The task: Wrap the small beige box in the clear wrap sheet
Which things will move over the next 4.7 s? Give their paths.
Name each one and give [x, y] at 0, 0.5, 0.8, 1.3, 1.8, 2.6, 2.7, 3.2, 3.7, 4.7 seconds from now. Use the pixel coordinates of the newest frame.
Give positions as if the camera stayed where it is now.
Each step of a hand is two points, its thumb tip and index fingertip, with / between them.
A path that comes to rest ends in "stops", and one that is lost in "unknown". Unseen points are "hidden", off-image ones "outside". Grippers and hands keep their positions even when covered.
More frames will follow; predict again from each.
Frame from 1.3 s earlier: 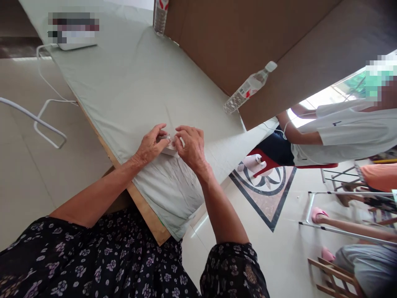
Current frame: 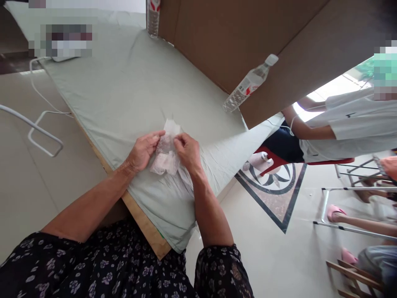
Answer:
small beige box: [164, 162] [169, 155] [216, 150] stops
clear bubble wrap sheet: [166, 151] [177, 143] [175, 139] [168, 138] [170, 152] [170, 149] [169, 149] [168, 146] stops
left hand: [158, 136]/[164, 133] [167, 148]/[163, 143] [147, 134]/[145, 137] [153, 138]/[153, 129] [155, 158]/[159, 148] [160, 169]/[158, 141] [161, 168]/[159, 140] [163, 158]/[160, 136] [163, 155]/[160, 135] [158, 163]/[159, 140]
right hand: [174, 139]/[174, 142] [190, 136]/[188, 141] [194, 135]/[196, 132] [190, 137]/[191, 131] [177, 171]/[173, 168] [213, 153]/[223, 142] [200, 155]/[204, 143] [175, 150]/[179, 139] [179, 149]/[179, 139] [207, 152]/[221, 141]

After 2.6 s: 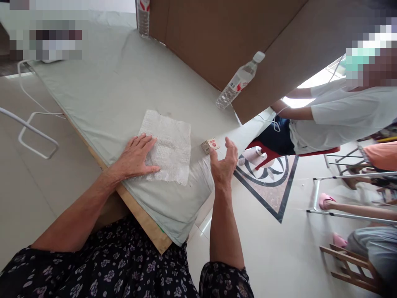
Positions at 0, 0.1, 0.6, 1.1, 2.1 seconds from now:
left hand: [158, 167]/[154, 140] [159, 166]/[156, 139] [160, 156]/[156, 135] [159, 154]/[156, 134] [155, 161]/[155, 139]
right hand: [208, 149]/[217, 138] [196, 151]/[199, 140] [171, 148]/[174, 137] [175, 147]/[175, 137] [203, 148]/[216, 137]

